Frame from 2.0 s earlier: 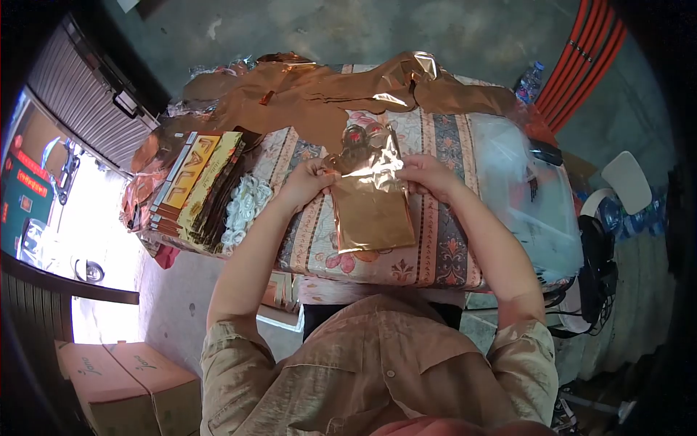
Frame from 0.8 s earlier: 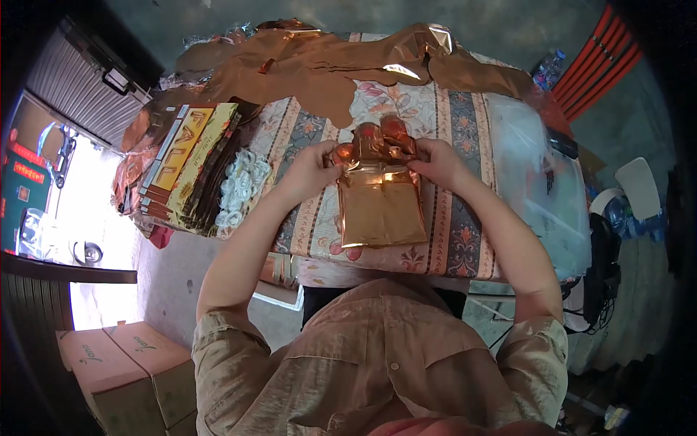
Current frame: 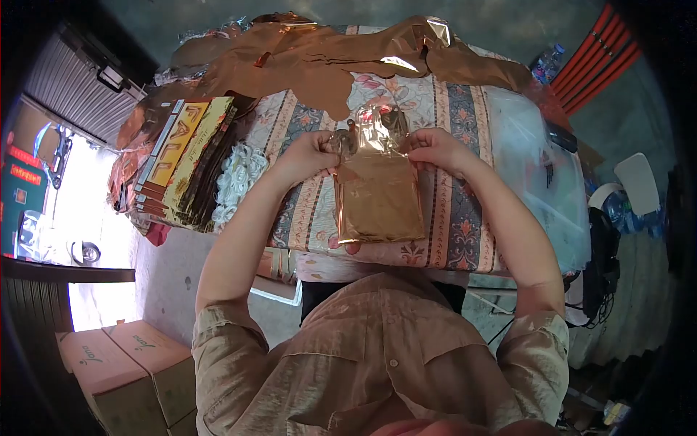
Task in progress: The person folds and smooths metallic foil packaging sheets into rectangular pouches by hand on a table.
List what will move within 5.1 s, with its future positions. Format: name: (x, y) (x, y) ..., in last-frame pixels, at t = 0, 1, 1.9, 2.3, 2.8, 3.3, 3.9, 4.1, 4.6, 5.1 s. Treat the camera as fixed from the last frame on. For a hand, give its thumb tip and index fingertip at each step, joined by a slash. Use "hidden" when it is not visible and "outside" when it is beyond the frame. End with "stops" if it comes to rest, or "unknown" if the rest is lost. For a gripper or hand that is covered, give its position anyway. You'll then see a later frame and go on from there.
folded gold foil balloon sheet: (378, 181) (382, 181) (379, 178) (379, 180) (387, 173) (402, 228) (399, 189) stops
left hand: (340, 160)/(345, 152) (330, 209)/(341, 188) (341, 185)/(332, 166) (347, 189)/(335, 162) (352, 185)/(337, 154) (358, 277)/(378, 241) (345, 211)/(373, 198) (353, 195)/(370, 173) (369, 197)/(377, 168) (370, 200)/(379, 169)
right hand: (407, 156)/(404, 153) (431, 204)/(423, 182) (422, 188)/(423, 168) (418, 191)/(420, 164) (421, 188)/(423, 142) (427, 252)/(422, 238) (453, 203)/(429, 188) (446, 187)/(436, 164) (422, 175)/(420, 148) (407, 184)/(406, 150)

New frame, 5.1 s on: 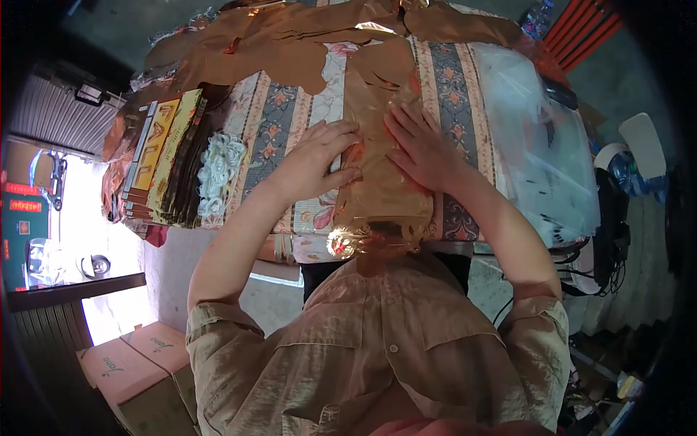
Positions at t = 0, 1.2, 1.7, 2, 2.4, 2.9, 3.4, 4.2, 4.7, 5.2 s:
folded gold foil balloon sheet: (381, 159) (379, 154) (380, 154) (381, 152) (381, 151) (381, 156) (381, 152) (380, 157) (370, 191) (369, 195)
left hand: (354, 173)/(360, 139) (346, 149)/(345, 119) (352, 119)/(349, 101) (351, 95)/(351, 82) (349, 91)/(348, 80) (372, 91)/(374, 79) (404, 73)/(409, 65) (336, 182)/(350, 172) (330, 243)/(343, 224) (335, 237)/(346, 222)
right hand: (394, 152)/(389, 116) (388, 163)/(388, 115) stops

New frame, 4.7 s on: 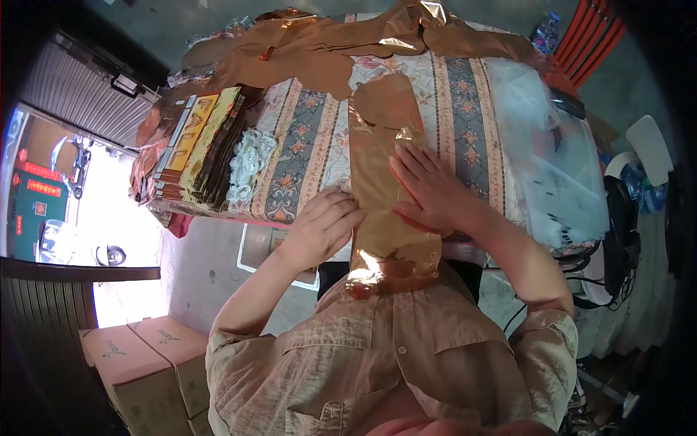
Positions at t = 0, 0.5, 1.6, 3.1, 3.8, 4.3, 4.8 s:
folded gold foil balloon sheet: (388, 185) (387, 189) (387, 125) (385, 125) stops
left hand: (349, 231)/(361, 212) (353, 226)/(365, 212) (358, 153)/(356, 154) (360, 178)/(364, 164) (340, 146)/(348, 134) (356, 148)/(347, 123) (354, 165)/(348, 120)
right hand: (397, 205)/(396, 158) (400, 209)/(396, 161) (412, 161)/(416, 165) (419, 141)/(416, 110) unknown

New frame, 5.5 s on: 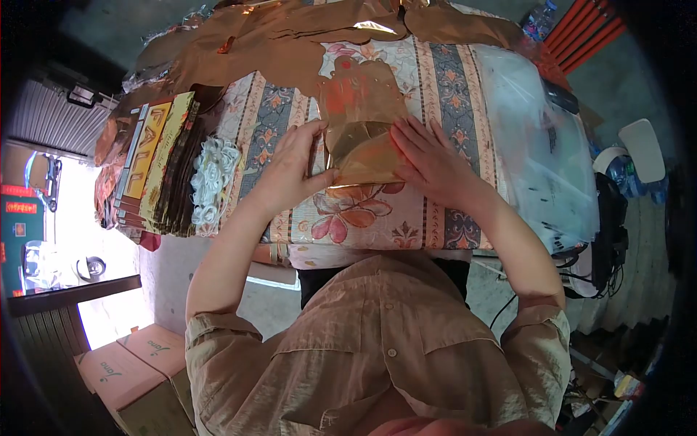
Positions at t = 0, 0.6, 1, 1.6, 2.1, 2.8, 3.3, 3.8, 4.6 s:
left hand: (333, 174)/(322, 123) (333, 172)/(320, 122) (334, 171)/(321, 121) (333, 172)/(321, 123) (329, 173)/(318, 122) (332, 174)/(334, 124) (332, 175)/(338, 138) (331, 174)/(337, 138) (331, 173)/(329, 118)

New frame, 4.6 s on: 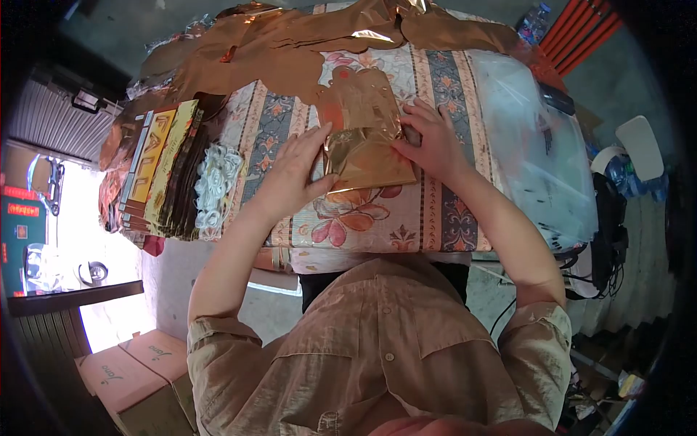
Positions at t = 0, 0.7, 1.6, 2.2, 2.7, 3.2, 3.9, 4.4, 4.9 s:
left hand: (330, 178)/(328, 125) (332, 178)/(342, 151) (317, 147)/(316, 138) (316, 140)/(308, 130) (312, 145)/(321, 135) (326, 128)/(320, 103) (325, 121)/(308, 114) (326, 114)/(317, 115) (331, 104)/(328, 106)
right hand: (397, 144)/(404, 121) (384, 152)/(379, 117) (378, 171)/(372, 128) stops

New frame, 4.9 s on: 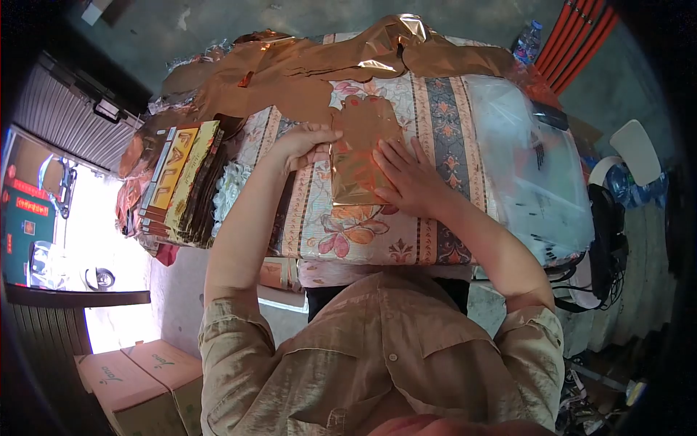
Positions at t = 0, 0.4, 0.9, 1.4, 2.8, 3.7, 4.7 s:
folded gold foil balloon sheet: (365, 152) (370, 154) (361, 162) (364, 167) (366, 174) (371, 179) (372, 181)
left hand: (338, 130)/(336, 132) (336, 140)/(334, 140) (323, 150)/(324, 149) (329, 157)/(330, 155) (333, 166)/(316, 171) (337, 168)/(320, 169) (336, 175)/(322, 174)
right hand: (379, 189)/(378, 150) (390, 171)/(387, 142) (400, 143)/(391, 144) (393, 148)/(394, 150) (395, 157)/(398, 154) (400, 164)/(396, 154) (394, 165)/(394, 156)

